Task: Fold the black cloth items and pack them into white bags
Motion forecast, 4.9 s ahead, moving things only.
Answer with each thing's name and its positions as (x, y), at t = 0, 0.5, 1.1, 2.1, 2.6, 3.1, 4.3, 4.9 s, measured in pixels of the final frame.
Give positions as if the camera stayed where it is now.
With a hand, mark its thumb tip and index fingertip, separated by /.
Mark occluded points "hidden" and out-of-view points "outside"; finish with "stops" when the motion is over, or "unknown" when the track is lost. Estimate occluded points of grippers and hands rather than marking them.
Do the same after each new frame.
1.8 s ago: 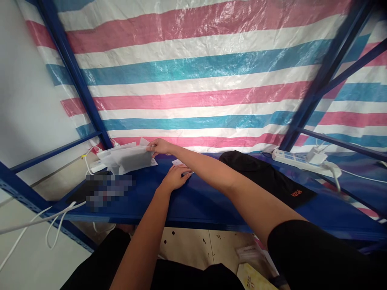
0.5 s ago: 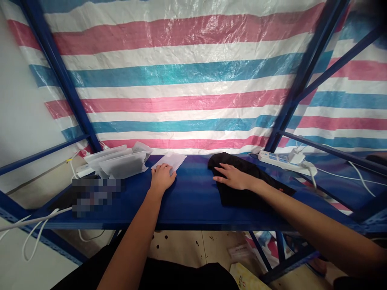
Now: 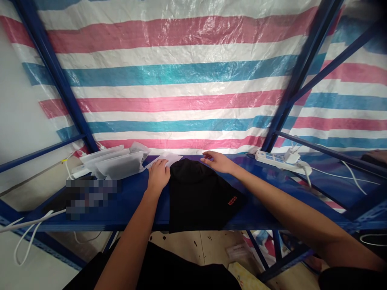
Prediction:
black cloth with red logo: (200, 194) (200, 195) (201, 190) (197, 196) (197, 185) (201, 179) (189, 177) (189, 175)
left hand: (167, 166)/(169, 161) (266, 224)/(256, 212) (188, 184)/(186, 187) (190, 232)/(201, 215) (181, 171)/(185, 175) (199, 178)/(198, 169) (184, 170)/(170, 161) (194, 181)/(171, 162)
right hand: (201, 161)/(200, 157) (210, 165)/(210, 162) (191, 161)/(187, 153) (227, 251)/(202, 213) (208, 176)/(210, 183) (195, 168)/(200, 174) (198, 172)/(194, 161) (202, 168)/(192, 163)

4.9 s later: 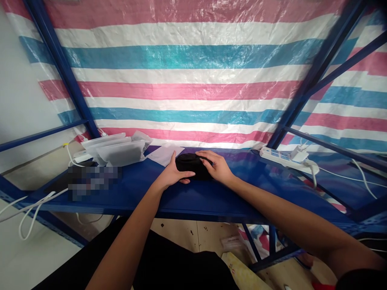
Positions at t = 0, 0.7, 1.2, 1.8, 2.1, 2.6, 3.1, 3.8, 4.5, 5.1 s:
left hand: (196, 172)/(172, 152) (191, 181)/(195, 171) (190, 181)/(194, 172) (184, 175)/(191, 167) (185, 171)/(192, 166) (187, 166)/(187, 170) (185, 169)/(190, 169) (191, 166)/(193, 168) (192, 167)/(192, 160) (188, 163)/(186, 158)
right hand: (204, 160)/(195, 154) (199, 177)/(190, 173) (204, 176)/(193, 173) (203, 170)/(197, 166) (202, 171)/(195, 166) (199, 165)/(194, 162) (196, 174)/(191, 166) (196, 164)/(196, 169) (198, 173)/(191, 160) (200, 171)/(196, 158)

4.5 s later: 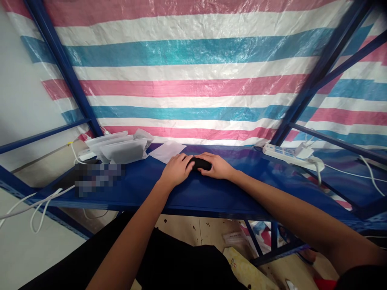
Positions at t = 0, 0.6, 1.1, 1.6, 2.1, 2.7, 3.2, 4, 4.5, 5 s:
black cloth with red logo: (199, 164) (198, 160) (203, 155) (202, 157) (200, 163) (202, 156) (206, 158) (208, 153) (205, 162) (202, 166)
translucent white bag: (167, 151) (167, 151) (174, 150) (180, 152) (175, 163) (175, 163) (179, 159) (172, 155) (171, 163) (183, 155)
left hand: (193, 164)/(193, 157) (189, 161)/(187, 155) (169, 154)/(172, 151) (178, 157)/(181, 158) (182, 156)/(173, 160) (179, 161)/(176, 162) (184, 158)/(188, 152) (184, 160)/(183, 162) (185, 158)/(181, 169) (182, 162)/(184, 162)
right hand: (200, 170)/(193, 158) (202, 168)/(198, 155) (204, 161)/(204, 150) (204, 164)/(202, 152) (204, 169)/(199, 156) (207, 161)/(203, 150) (210, 163)/(206, 151) (212, 157)/(209, 148) (211, 166)/(204, 157) (207, 172)/(200, 162)

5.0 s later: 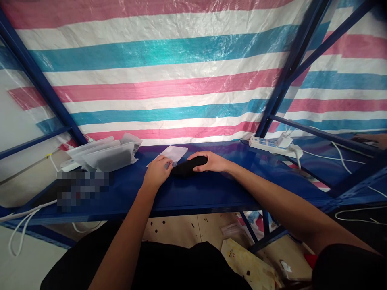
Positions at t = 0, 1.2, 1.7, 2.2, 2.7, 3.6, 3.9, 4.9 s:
black cloth with red logo: (190, 165) (186, 156) (184, 155) (187, 163) (184, 161) (177, 160) (180, 155) hidden
translucent white bag: (169, 156) (167, 156) (174, 160) (178, 166) (176, 166) (174, 161) stops
left hand: (171, 163)/(172, 163) (168, 163)/(168, 147) (183, 174)/(177, 148) (185, 173)/(182, 153) (184, 169)/(184, 152) (173, 156)/(181, 154) (178, 163)/(174, 151) (162, 149)/(164, 149)
right hand: (194, 170)/(188, 161) (189, 162)/(189, 150) (197, 163)/(181, 161) (186, 169)/(182, 158) (190, 165)/(186, 157) (184, 169)/(177, 158) (189, 160)/(185, 156) (193, 153)/(194, 147)

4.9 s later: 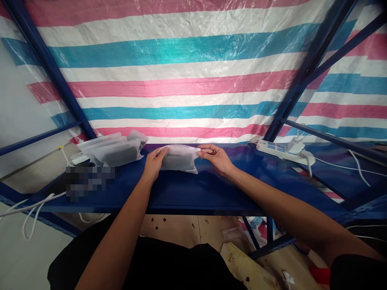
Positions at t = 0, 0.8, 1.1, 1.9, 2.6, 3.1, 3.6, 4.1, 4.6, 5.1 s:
translucent white bag: (180, 159) (177, 161) (176, 161) (180, 161) (186, 156) (181, 163) (180, 152) (148, 144) stops
left hand: (168, 148)/(170, 148) (188, 162)/(193, 151) (187, 162)/(195, 155) (178, 156)/(182, 155) (163, 151)/(166, 150) (162, 151)/(164, 149) (157, 148)/(155, 144) (148, 147)/(146, 143) (157, 152)/(160, 153) (165, 155)/(162, 147)
right hand: (199, 153)/(200, 148) (194, 158)/(197, 152) (195, 163)/(196, 154) (197, 156)/(201, 150) (207, 146)/(213, 141) (195, 160)/(196, 158) (192, 145)/(195, 147) (147, 143)/(150, 143) (132, 133)/(131, 134) (118, 133)/(117, 135)

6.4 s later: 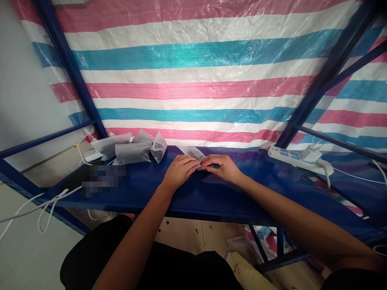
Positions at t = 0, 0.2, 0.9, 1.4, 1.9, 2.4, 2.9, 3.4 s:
translucent white bag: (192, 156) (192, 156) (198, 158) (202, 159) (204, 158) (194, 152) (185, 165) (185, 164)
folded black cloth: hidden hidden (198, 156) (209, 160) (210, 156) (212, 152) (229, 166) (230, 165)
left hand: (199, 167)/(202, 165) (198, 166)/(202, 165) (184, 157)/(185, 157) (198, 164)/(202, 160) (193, 160)/(191, 168) (180, 153)/(182, 160) (174, 163)/(173, 156) (183, 169)/(182, 161)
right hand: (203, 169)/(202, 169) (202, 168)/(201, 169) (213, 161)/(213, 159) (210, 165)/(205, 154) unknown

